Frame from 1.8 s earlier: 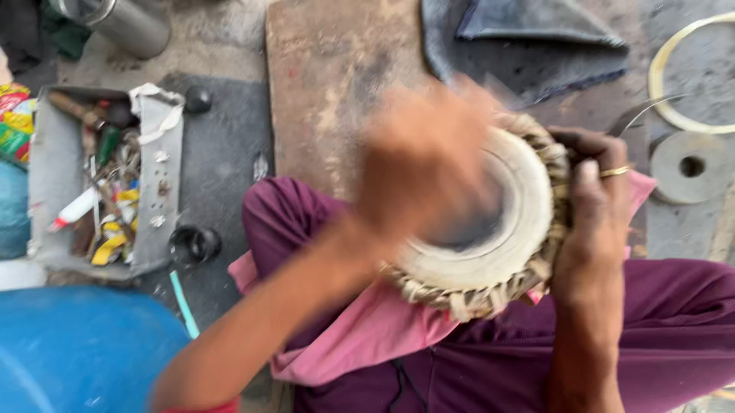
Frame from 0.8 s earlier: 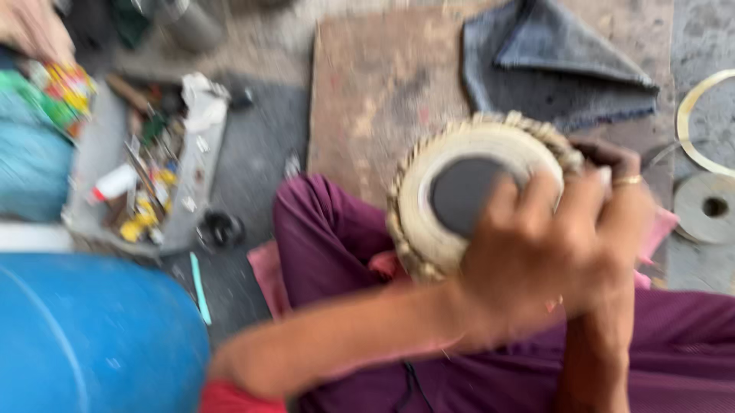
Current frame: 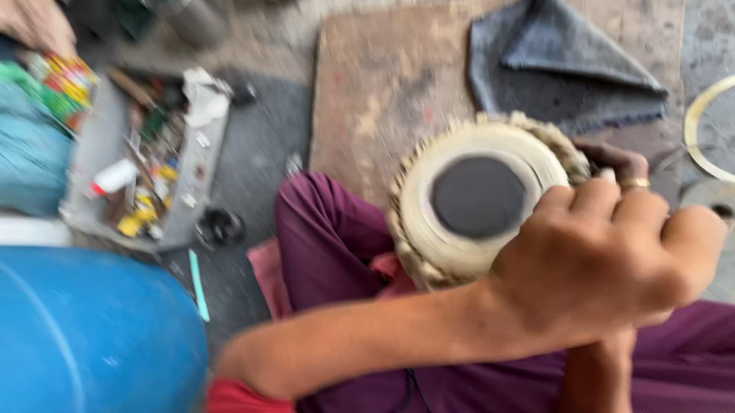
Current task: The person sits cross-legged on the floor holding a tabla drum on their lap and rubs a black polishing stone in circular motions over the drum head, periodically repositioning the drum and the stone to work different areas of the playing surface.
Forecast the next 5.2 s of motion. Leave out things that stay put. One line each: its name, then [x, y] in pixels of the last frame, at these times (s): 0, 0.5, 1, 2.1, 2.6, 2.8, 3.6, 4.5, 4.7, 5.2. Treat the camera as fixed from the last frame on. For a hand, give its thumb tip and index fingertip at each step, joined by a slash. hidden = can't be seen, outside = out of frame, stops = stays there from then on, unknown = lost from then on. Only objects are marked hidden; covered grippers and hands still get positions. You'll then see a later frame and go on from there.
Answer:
tabla drum: [480, 198] [492, 212] [499, 215] [508, 220] [508, 218] [514, 218] [512, 224] [507, 219] [515, 220] [497, 210]
right hand: [574, 187]/[585, 151] [607, 178]/[580, 155] [614, 181]/[593, 155] [618, 187]/[601, 165] [633, 191]/[612, 164] [630, 195]/[618, 169] [616, 182]/[604, 164] [657, 184]/[609, 163] [702, 193]/[620, 165] [706, 211]/[616, 169]

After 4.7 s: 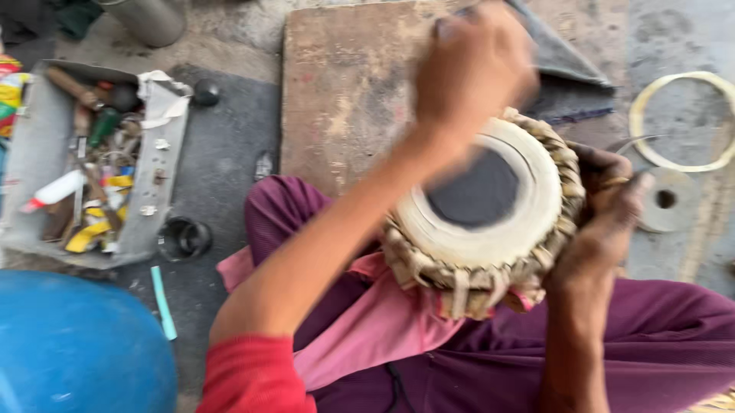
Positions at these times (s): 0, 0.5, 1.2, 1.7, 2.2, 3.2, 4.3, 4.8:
tabla drum: [482, 209] [465, 200] [480, 213] [490, 212] [493, 219] [544, 242] [567, 228] [567, 228]
black polishing stone: hidden hidden hidden hidden hidden hidden [547, 256] [670, 282]
right hand: [644, 172]/[573, 151] [649, 188]/[570, 155] [658, 187]/[574, 165] [655, 182]/[577, 161] [669, 178]/[586, 165] outside/[627, 194] [506, 269]/[567, 201] [705, 234]/outside

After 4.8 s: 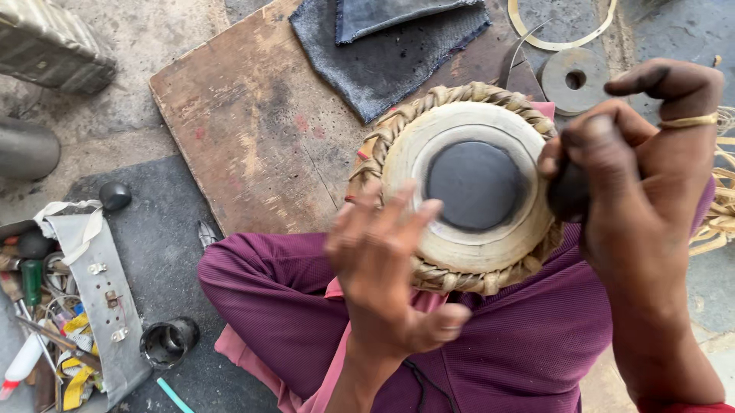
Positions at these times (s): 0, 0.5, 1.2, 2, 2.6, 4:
tabla drum: [463, 188] [463, 188] [463, 188] [463, 188] [480, 154] [486, 161]
black polishing stone: [570, 190] [633, 247] [615, 240] [594, 232] hidden hidden
left hand: [484, 310]/[442, 200] [531, 338]/[477, 202] [557, 251]/[489, 142] [465, 282]/[466, 260] [456, 241]/[415, 176] [501, 195]/[425, 158]
right hand: [576, 134]/[601, 109] [712, 232]/[670, 229] [603, 253]/[609, 250] outside/[611, 147] [432, 132]/[441, 72] [439, 40]/[438, 12]

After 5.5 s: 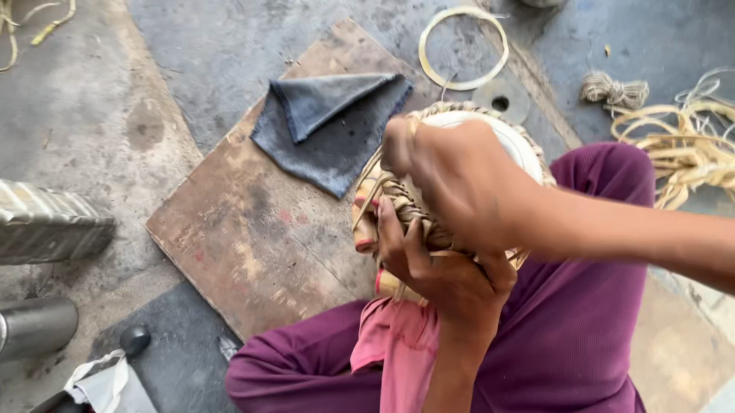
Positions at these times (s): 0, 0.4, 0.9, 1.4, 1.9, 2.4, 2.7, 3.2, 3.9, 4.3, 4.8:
tabla drum: [450, 189] [467, 184] [471, 183] [458, 199] [447, 196] [437, 192] [460, 191] [456, 191] [454, 181] [448, 228] [422, 245]
black polishing stone: hidden hidden hidden hidden hidden hidden hidden hidden hidden [447, 117] [503, 174]
left hand: [472, 241]/[407, 230] [476, 224]/[428, 215] [477, 223]/[426, 221] [462, 252]/[401, 243] [460, 249]/[410, 243] [469, 247]/[422, 244] [466, 246]/[416, 242] [456, 239]/[407, 230] [444, 253]/[398, 244] [412, 282]/[364, 271] [402, 315]/[356, 297]
right hand: [419, 114]/[420, 114] [415, 71]/[433, 96] [442, 82]/[453, 100] [464, 102]/[478, 102] [468, 157]/[465, 118] [539, 147]/[491, 151] [540, 103]/[471, 140] [475, 129]/[451, 139] [392, 109]/[412, 123] [409, 62]/[433, 88] [554, 28]/[492, 97]

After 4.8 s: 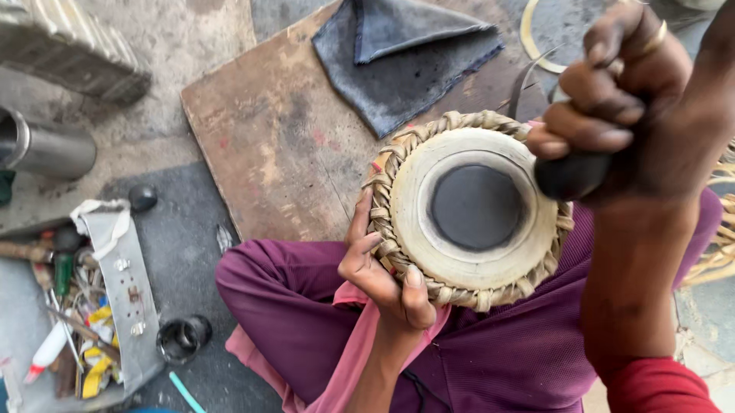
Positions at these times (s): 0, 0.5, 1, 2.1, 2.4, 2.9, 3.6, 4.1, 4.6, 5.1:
tabla drum: [471, 210] [476, 199] [476, 199] [476, 199] [480, 203] [467, 201] [473, 229] [470, 222] stops
black polishing stone: [572, 173] [467, 255] [446, 260] [489, 278] hidden hidden hidden [424, 100] [439, 84] [438, 89]
left hand: [412, 270]/[373, 237] [509, 279]/[432, 228] [458, 239]/[436, 229] [486, 193]/[515, 263] [485, 191]/[460, 204] [551, 138]/[536, 154] [502, 95]/[491, 108] [459, 72]/[428, 104] [466, 55]/[441, 88] [466, 55]/[460, 85]
right hand: [723, 28]/[606, 84] [529, 162]/[447, 192] [593, 56]/[554, 66] [467, 82]/[460, 91] [468, 89]/[460, 93] [495, 95]/[443, 113] [481, 100]/[449, 121] [590, 167]/[557, 138] [503, 306]/[487, 271] [526, 300]/[559, 243]

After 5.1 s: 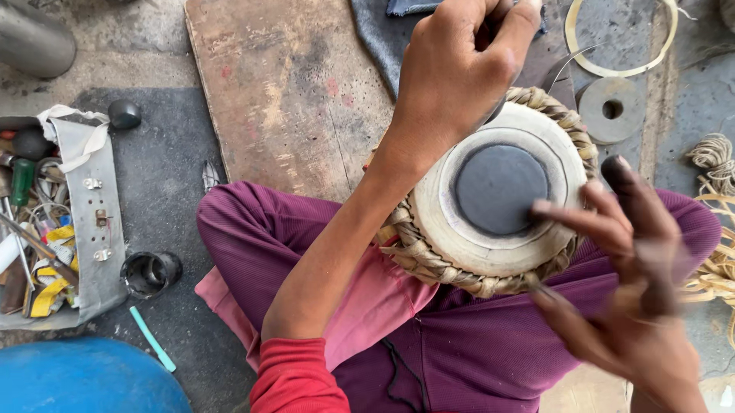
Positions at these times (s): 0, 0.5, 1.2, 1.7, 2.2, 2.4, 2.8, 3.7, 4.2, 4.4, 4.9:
tabla drum: [491, 195] [491, 195] [491, 195] [491, 195] [489, 190] [479, 168] [485, 192] [475, 169] [481, 169] [494, 187] [492, 191]
left hand: [532, 4]/[511, 43] [529, 1]/[511, 38] outside/[508, 39] [521, 10]/[495, 51] [472, 112]/[478, 112] [539, 165]/[528, 175] [506, 106]/[497, 120] [526, 147]/[517, 163] [533, 142]/[527, 157] [515, 101]/[510, 119] [503, 94]/[500, 111]
right hand: [528, 286]/[592, 229] [539, 273]/[612, 184] [514, 276]/[506, 240] [601, 231]/[635, 155] [554, 103]/[490, 79] [551, 103]/[492, 85] [549, 99]/[496, 84] [547, 101]/[503, 90] [554, 96]/[520, 83] [558, 91]/[526, 89] [559, 104]/[518, 95]

